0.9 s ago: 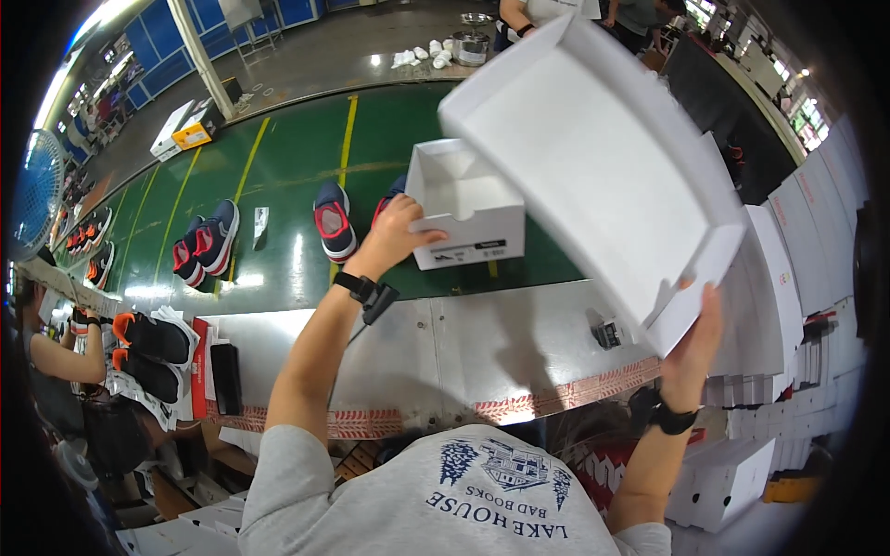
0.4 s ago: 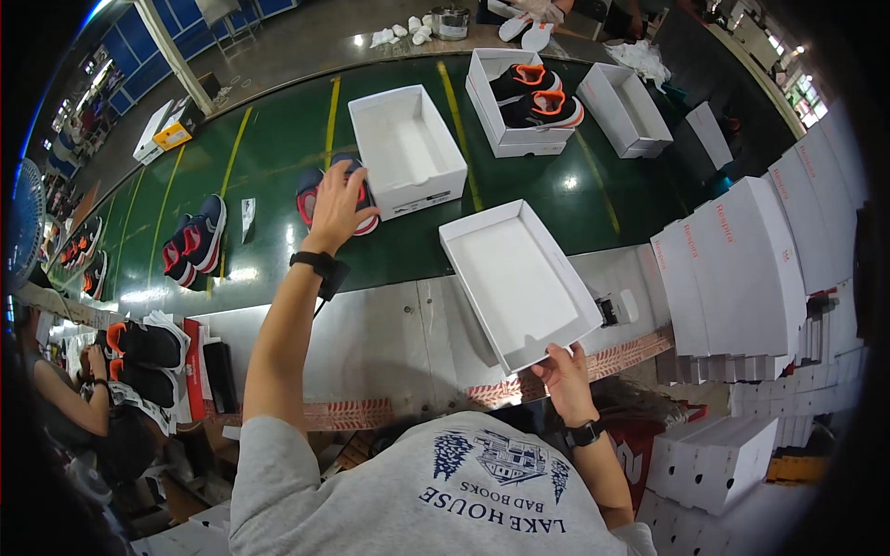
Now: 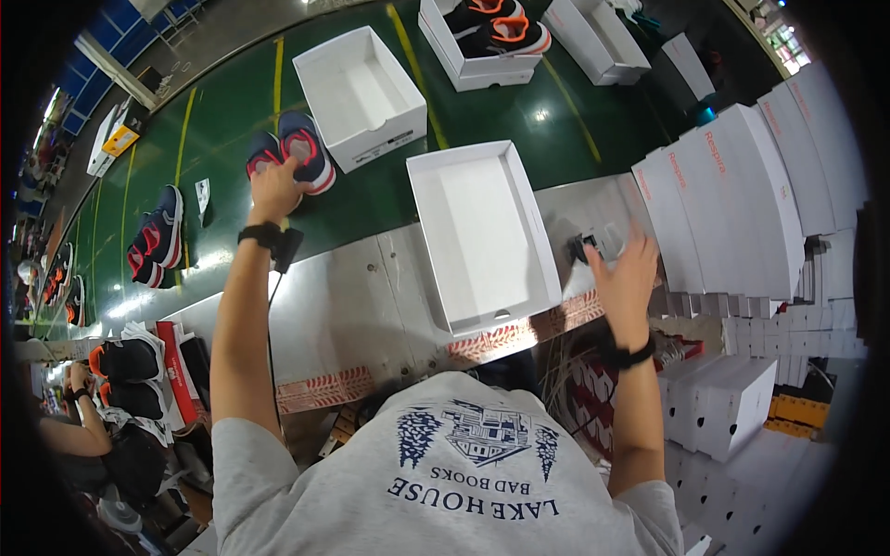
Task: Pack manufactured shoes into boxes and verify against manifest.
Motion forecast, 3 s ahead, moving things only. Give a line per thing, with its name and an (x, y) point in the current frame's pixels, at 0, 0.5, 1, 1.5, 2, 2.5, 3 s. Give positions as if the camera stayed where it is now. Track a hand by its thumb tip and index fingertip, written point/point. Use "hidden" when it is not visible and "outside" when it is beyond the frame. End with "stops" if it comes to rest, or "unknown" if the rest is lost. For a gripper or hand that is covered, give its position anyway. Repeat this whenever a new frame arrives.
white shoe box: (359, 97) (359, 97) (359, 97) (364, 92) (408, 72) (410, 81) (383, 86)
white shoe box lid: (483, 234) (483, 234) (483, 234) (476, 235) (442, 167) (426, 153) (401, 151)
pair of navy and red sneakers: (289, 156) (274, 62) (395, 69) (400, 71) (438, 59) (451, 76) (411, 85)
small hand stamp: (583, 247) (458, 311) (559, 226) (575, 248) (575, 248) (575, 248) hidden
left hand: (308, 184)/(293, 164) (276, 19)/(281, 28) (384, 23)/(402, 41) (377, 150)/(360, 132) (395, 141)/(380, 132) (399, 146)/(386, 139) (370, 152)/(356, 144)
right hand: (592, 255)/(619, 240) (485, 312)/(481, 295) (562, 247)/(572, 220) (550, 304)/(557, 288) (497, 182)/(492, 177) (454, 149)/(458, 133) (470, 156)/(467, 135)

